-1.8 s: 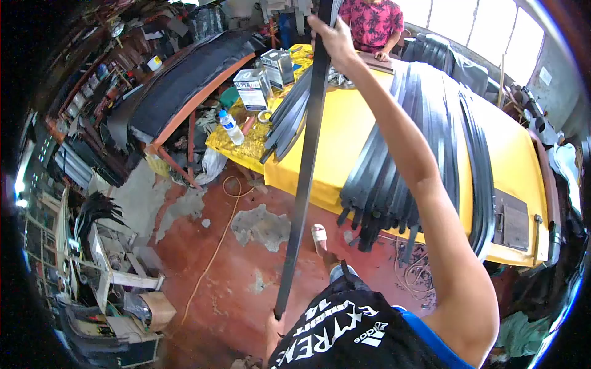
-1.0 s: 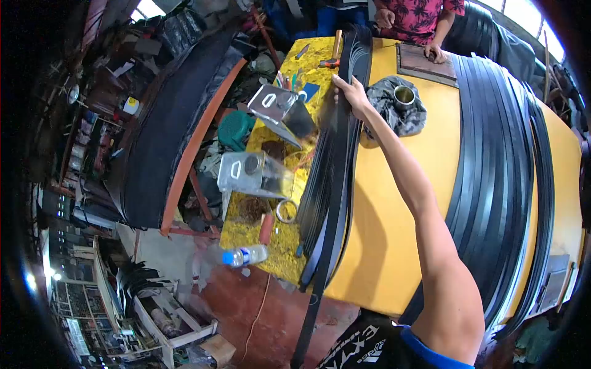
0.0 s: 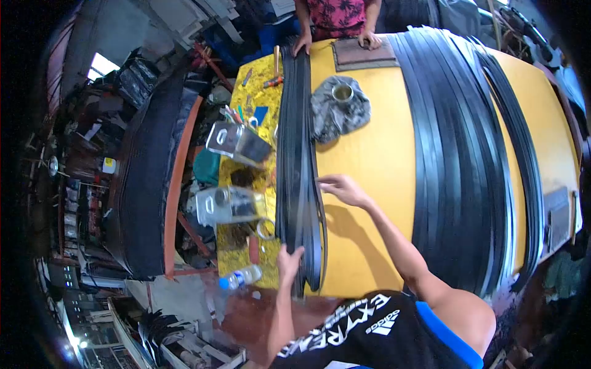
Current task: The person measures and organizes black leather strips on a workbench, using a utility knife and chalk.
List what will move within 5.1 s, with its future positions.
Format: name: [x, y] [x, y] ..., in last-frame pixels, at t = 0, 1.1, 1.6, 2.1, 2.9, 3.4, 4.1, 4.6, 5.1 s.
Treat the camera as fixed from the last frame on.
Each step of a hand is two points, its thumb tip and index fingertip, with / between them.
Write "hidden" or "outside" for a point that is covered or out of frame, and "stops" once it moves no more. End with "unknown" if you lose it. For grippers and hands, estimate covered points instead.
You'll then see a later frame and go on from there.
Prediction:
left hand: [301, 248]/[291, 243] [404, 294]/[404, 287] [435, 355]/[435, 350] [482, 337]/[482, 333] [506, 354]/[506, 351] unknown
right hand: [321, 185]/[319, 180] outside outside outside outside outside outside outside unknown

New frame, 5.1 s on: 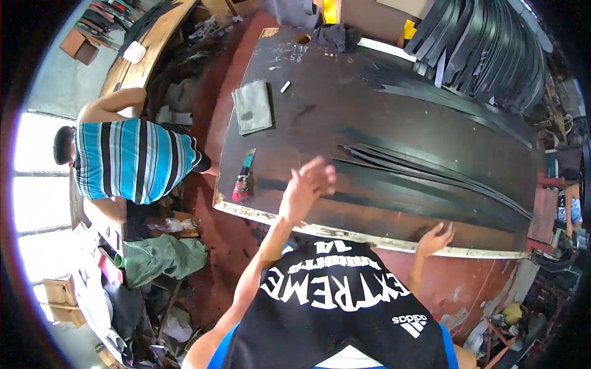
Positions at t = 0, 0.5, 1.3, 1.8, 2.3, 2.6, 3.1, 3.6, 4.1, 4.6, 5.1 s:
left hand: [293, 171]/[320, 158] [233, 126]/[273, 105] [226, 135]/[245, 115] [231, 135]/[245, 116] [256, 134]/[270, 122] [249, 131]/[264, 121] [258, 134]/[275, 129] [260, 133]/[277, 133] [266, 134]/[283, 136] [269, 135]/[284, 135] [270, 138]/[274, 124]
right hand: [442, 224]/[451, 222] [255, 197]/[270, 154] [244, 207]/[255, 174] [238, 197]/[250, 167] [249, 201]/[262, 171] [246, 201]/[257, 172] [248, 197]/[261, 172] [248, 192]/[260, 168] [252, 187]/[265, 169] stops

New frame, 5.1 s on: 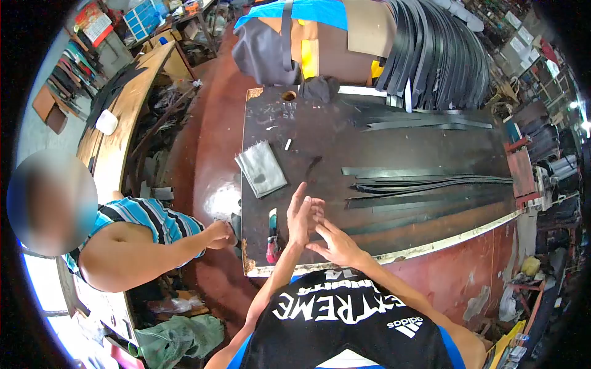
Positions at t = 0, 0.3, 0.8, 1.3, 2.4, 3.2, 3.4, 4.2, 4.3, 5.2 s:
left hand: [307, 198]/[302, 183] [312, 200]/[309, 186] [311, 213]/[314, 209] [307, 195]/[309, 193] [303, 168]/[302, 162] stops
right hand: [309, 247]/[310, 225] [309, 247]/[311, 227] [310, 252]/[309, 239] [341, 258]/[340, 253] [362, 206]/[362, 203] [302, 110]/[299, 99] stops

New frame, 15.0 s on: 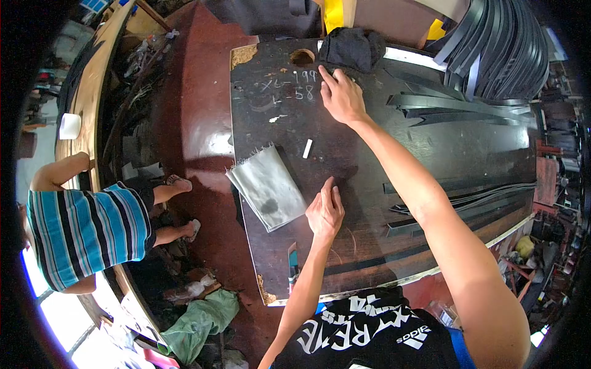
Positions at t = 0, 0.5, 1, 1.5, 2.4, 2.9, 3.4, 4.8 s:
right hand: [324, 85]/[322, 68] [323, 85]/[322, 68] [324, 86]/[321, 70] [323, 87]/[320, 71] [330, 104]/[326, 88] [330, 108]/[327, 90] [326, 86]/[311, 66] [326, 80]/[292, 74]

